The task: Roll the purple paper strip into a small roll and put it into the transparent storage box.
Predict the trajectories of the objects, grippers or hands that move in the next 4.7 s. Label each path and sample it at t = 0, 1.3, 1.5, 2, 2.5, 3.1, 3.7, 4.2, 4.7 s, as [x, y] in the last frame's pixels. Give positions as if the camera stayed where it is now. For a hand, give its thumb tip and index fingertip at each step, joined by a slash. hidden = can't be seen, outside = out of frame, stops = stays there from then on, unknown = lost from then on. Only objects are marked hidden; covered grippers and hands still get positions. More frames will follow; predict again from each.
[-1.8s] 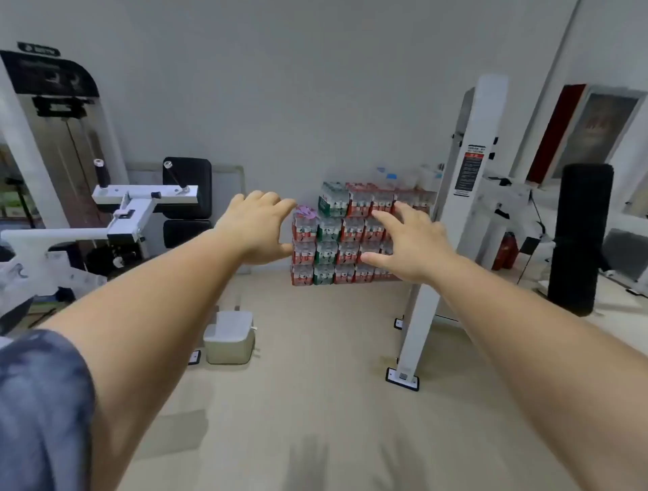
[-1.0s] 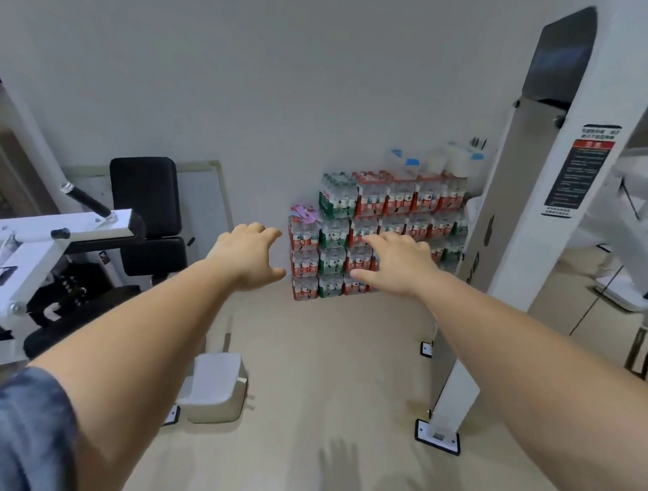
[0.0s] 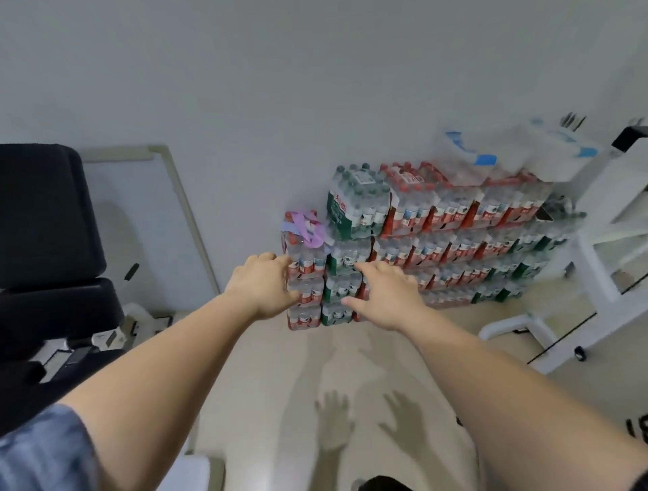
purple strip: [308, 229] [304, 219] [305, 227] [305, 234] [308, 205] [338, 172] [413, 184] [419, 171] [414, 184]
left hand: [302, 291]/[290, 258] [295, 199]/[290, 200] [295, 201]/[293, 203] [295, 210]/[294, 208] [300, 185]/[300, 185] [341, 154]/[343, 157] [413, 162]/[414, 165] [422, 148]/[422, 150] [403, 160]/[404, 161]
right hand: [341, 295]/[357, 260] [307, 199]/[310, 205] [304, 203]/[304, 206] [296, 209]/[297, 213] [309, 184]/[306, 185] [344, 163]/[343, 162] [417, 165]/[418, 166] [428, 151]/[426, 152] [413, 163]/[411, 158]

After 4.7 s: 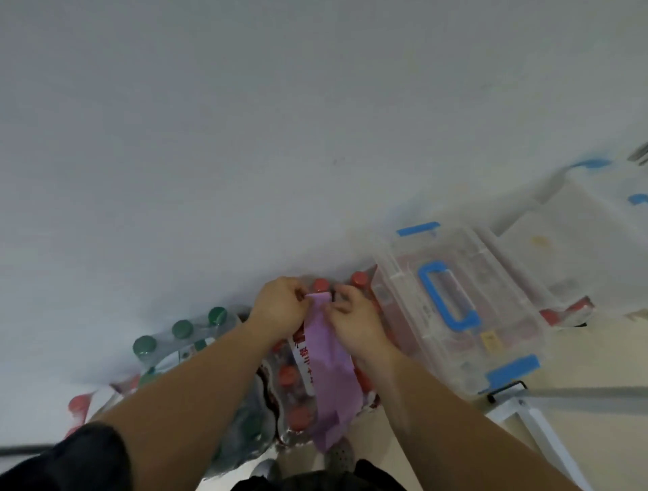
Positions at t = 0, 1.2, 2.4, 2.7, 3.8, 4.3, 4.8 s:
off-white strip: [103, 402] [103, 402] [80, 466] [43, 489] [305, 460] [295, 383] [298, 378]
left hand: [306, 299]/[306, 307] [24, 437]/[18, 446] [48, 434]/[67, 403] [23, 465]/[16, 474] [281, 416]/[281, 421] [270, 323]/[273, 326] [273, 312]/[275, 309]
right hand: [330, 308]/[325, 292] [50, 418]/[60, 410] [67, 431]/[69, 418] [45, 466]/[42, 457] [301, 399]/[300, 382] [294, 322]/[293, 312] [296, 328]/[295, 321]

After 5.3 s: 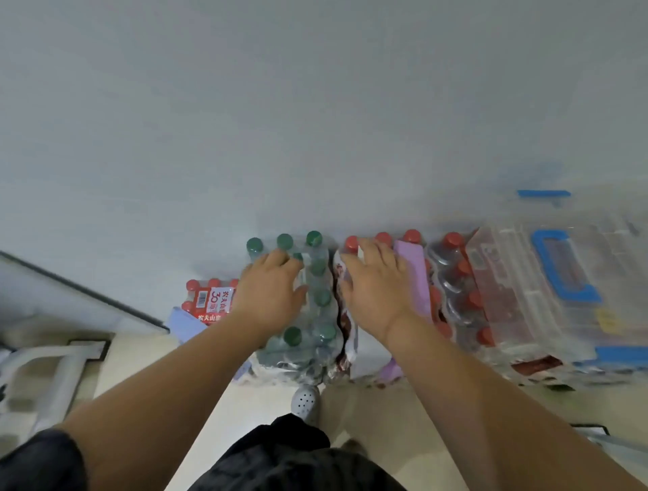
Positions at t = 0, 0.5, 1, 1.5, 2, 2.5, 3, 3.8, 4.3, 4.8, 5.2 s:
light blue strip: [187, 326] [187, 326] [187, 326] [175, 325] [164, 329] [174, 329] [280, 352] [308, 318] [315, 320] [283, 285] [283, 285]
left hand: [304, 285]/[300, 266] [160, 338]/[158, 318] [150, 324]/[148, 312] [168, 314]/[167, 321] [156, 311]/[152, 316] [158, 318]/[163, 319] [248, 284]/[252, 283] [287, 248]/[287, 253] [285, 256]/[283, 253] [335, 267]/[340, 254] [394, 251]/[388, 246]
right hand: [343, 276]/[343, 254] [199, 314]/[200, 296] [186, 334]/[183, 310] [192, 347]/[187, 318] [158, 306]/[169, 295] [188, 313]/[182, 323] [273, 278]/[272, 293] [308, 259]/[307, 242] [309, 262]/[299, 256] [406, 271]/[407, 269] [421, 253]/[417, 254]

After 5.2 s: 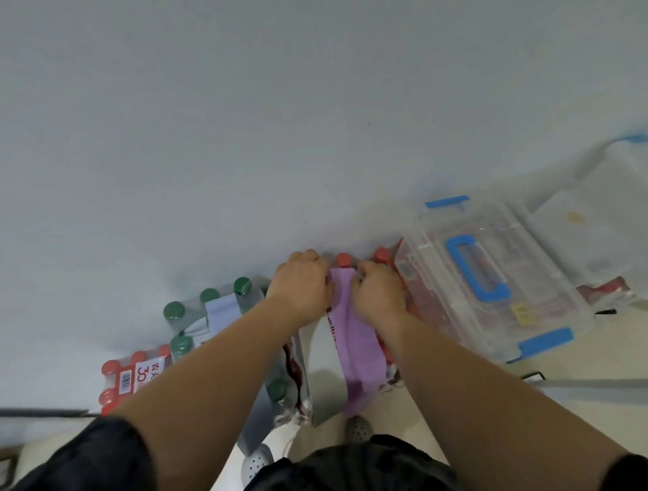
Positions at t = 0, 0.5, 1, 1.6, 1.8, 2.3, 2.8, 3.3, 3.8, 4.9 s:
purple strip: [356, 339] [357, 340] [362, 367] [446, 485] outside outside outside outside outside outside
left hand: [329, 282]/[324, 276] [344, 267]/[333, 275] [351, 303]/[353, 310] [421, 395]/[451, 404] [454, 425]/[487, 433] outside outside outside outside outside
right hand: [357, 276]/[354, 276] [354, 274]/[348, 267] [385, 304]/[371, 298] [458, 398]/[455, 396] [492, 434]/[499, 438] outside outside outside outside outside

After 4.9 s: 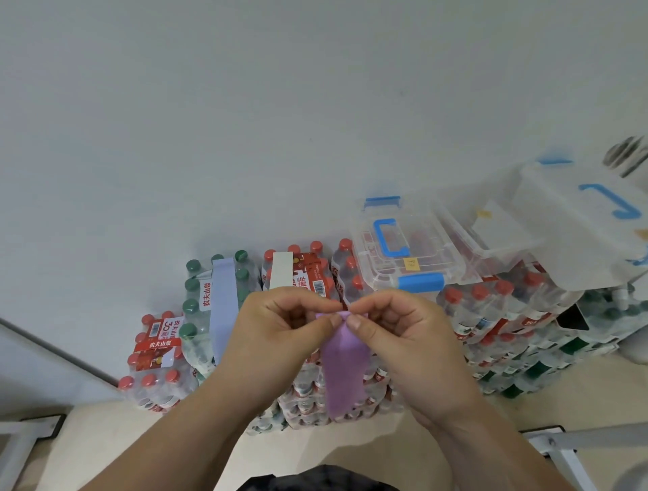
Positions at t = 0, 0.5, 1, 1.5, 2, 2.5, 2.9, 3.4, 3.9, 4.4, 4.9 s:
purple strip: [343, 364] [346, 253] [348, 130] [350, 125] [349, 146] [341, 172] [333, 188] [351, 223] [351, 208] [387, 207] [380, 228]
left hand: [340, 315]/[344, 306] [327, 164]/[332, 152] outside outside outside [331, 50]/[336, 27] [321, 97]/[329, 72] [331, 116]/[338, 96] [340, 130]/[348, 111] [360, 128]/[368, 103] [367, 138]/[375, 117]
right hand: [347, 319]/[346, 311] [338, 162]/[342, 153] outside outside outside [353, 38]/[352, 25] [343, 88]/[342, 67] [348, 121]/[360, 86] [365, 126]/[384, 86] [386, 121]/[402, 97] [400, 122]/[404, 93]

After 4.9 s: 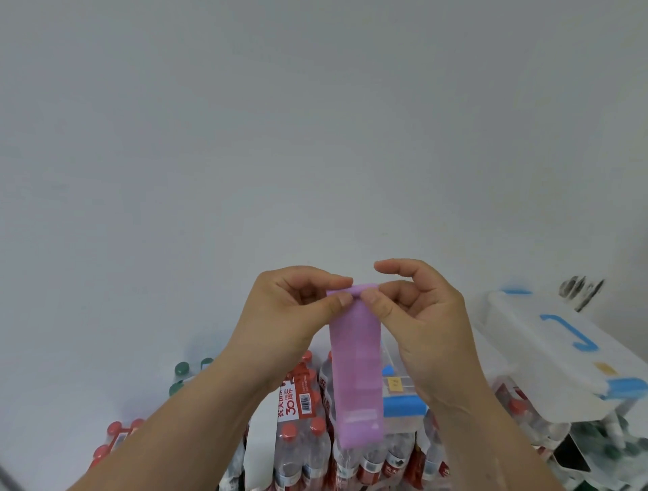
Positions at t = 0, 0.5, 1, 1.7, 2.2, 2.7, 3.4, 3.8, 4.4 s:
purple strip: [356, 364] [353, 355] [350, 362] [335, 388] [332, 393] [333, 397] [336, 388] [345, 383] [345, 386]
left hand: [348, 294]/[354, 283] [351, 295]/[351, 286] [347, 309]/[355, 298] [325, 342]/[328, 335] [329, 348]/[332, 341] [332, 357]/[334, 344] [335, 352]/[339, 340] [337, 357]/[342, 343] [342, 358]/[343, 346]
right hand: [370, 291]/[374, 269] [371, 297]/[377, 286] [373, 304]/[378, 303] [343, 342]/[350, 329] [343, 353]/[349, 338] [350, 353]/[352, 346] [356, 351]/[357, 342] [359, 354]/[359, 342] [360, 360]/[361, 344]

